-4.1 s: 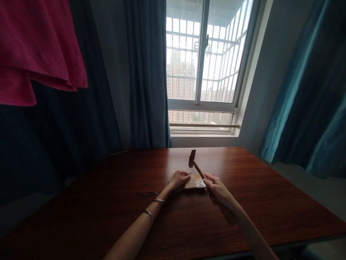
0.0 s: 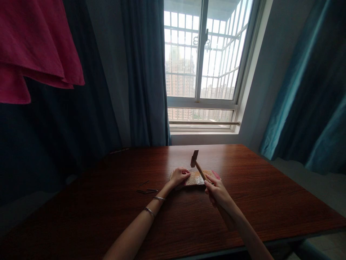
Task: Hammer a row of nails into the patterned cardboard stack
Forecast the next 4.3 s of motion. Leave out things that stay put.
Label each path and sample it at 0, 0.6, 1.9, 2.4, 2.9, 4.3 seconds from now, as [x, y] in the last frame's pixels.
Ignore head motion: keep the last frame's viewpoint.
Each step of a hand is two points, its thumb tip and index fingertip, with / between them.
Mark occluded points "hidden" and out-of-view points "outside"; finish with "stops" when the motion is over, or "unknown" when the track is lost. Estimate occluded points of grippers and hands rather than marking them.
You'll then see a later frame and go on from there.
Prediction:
wooden-handled hammer: [208, 185] [209, 186] [231, 186] stops
left hand: [190, 174]/[189, 174] [189, 173]/[189, 173] [182, 189]/[182, 170] [181, 189]/[182, 170] [181, 189]/[182, 171] [145, 181]/[145, 181]
right hand: [205, 181]/[202, 174] [206, 181]/[204, 175] [229, 184]/[231, 185] stops

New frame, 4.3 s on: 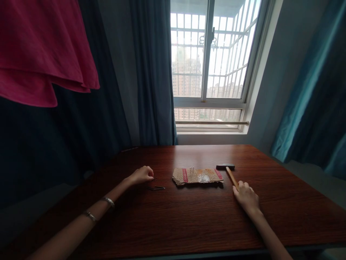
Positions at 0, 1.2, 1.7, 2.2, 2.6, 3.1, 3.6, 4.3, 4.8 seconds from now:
small metal nail: [153, 178] [174, 178] [187, 189] [194, 175] [195, 169] stops
left hand: [153, 178]/[153, 178] [174, 180]/[174, 181] [188, 191]/[188, 194] [185, 184]/[184, 177] [189, 175]/[189, 166] [191, 173]/[192, 165] [193, 172]/[193, 168] [194, 170]/[194, 171] [195, 170]/[194, 170]
right hand: [235, 187]/[239, 188] [204, 190]/[199, 188] [189, 189]/[185, 190] [196, 173]/[194, 174] [196, 166]/[195, 167] stops

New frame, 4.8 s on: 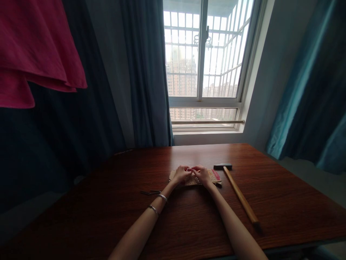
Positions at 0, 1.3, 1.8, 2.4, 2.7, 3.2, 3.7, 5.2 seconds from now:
wooden-handled hammer: [236, 190] [234, 187] [229, 176] [214, 179] [213, 179] [212, 177] [210, 179] [210, 180]
right hand: [193, 169]/[191, 170] [231, 184]/[232, 183] [223, 172]/[224, 168] [208, 175]/[207, 173] [206, 174]/[207, 173] [205, 168]/[207, 172] [202, 171]/[205, 173] [202, 172]/[204, 173]

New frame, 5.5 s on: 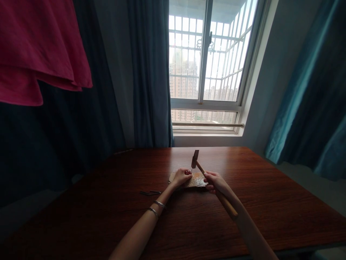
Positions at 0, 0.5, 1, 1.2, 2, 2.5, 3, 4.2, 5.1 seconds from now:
left hand: [192, 175]/[191, 176] [192, 175]/[191, 175] [191, 175]/[191, 175] [192, 175]/[192, 174] [192, 175]/[192, 175] [192, 175]/[192, 175] [193, 175]/[192, 176] [192, 176]/[192, 175] [185, 177]/[187, 171]

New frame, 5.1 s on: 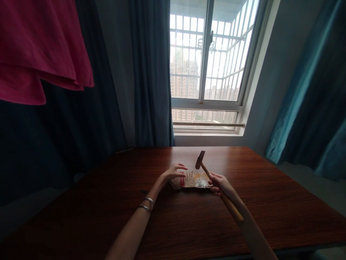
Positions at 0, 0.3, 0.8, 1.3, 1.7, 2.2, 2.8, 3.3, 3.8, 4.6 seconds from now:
left hand: [185, 177]/[187, 171] [188, 176]/[189, 173] [190, 174]/[189, 175] [190, 174]/[189, 175] [191, 174]/[189, 175] [192, 175]/[191, 175] [193, 175]/[191, 176] [193, 174]/[190, 178] [193, 174]/[190, 178] [192, 176]/[192, 175]
right hand: [208, 175]/[207, 175] [208, 176]/[207, 174] [208, 176]/[208, 176] [208, 176]/[208, 177] [208, 176]/[208, 176] [208, 175]/[206, 174] [207, 172]/[206, 171] [206, 170]/[207, 171] [206, 169]/[207, 171] [207, 170]/[205, 168]

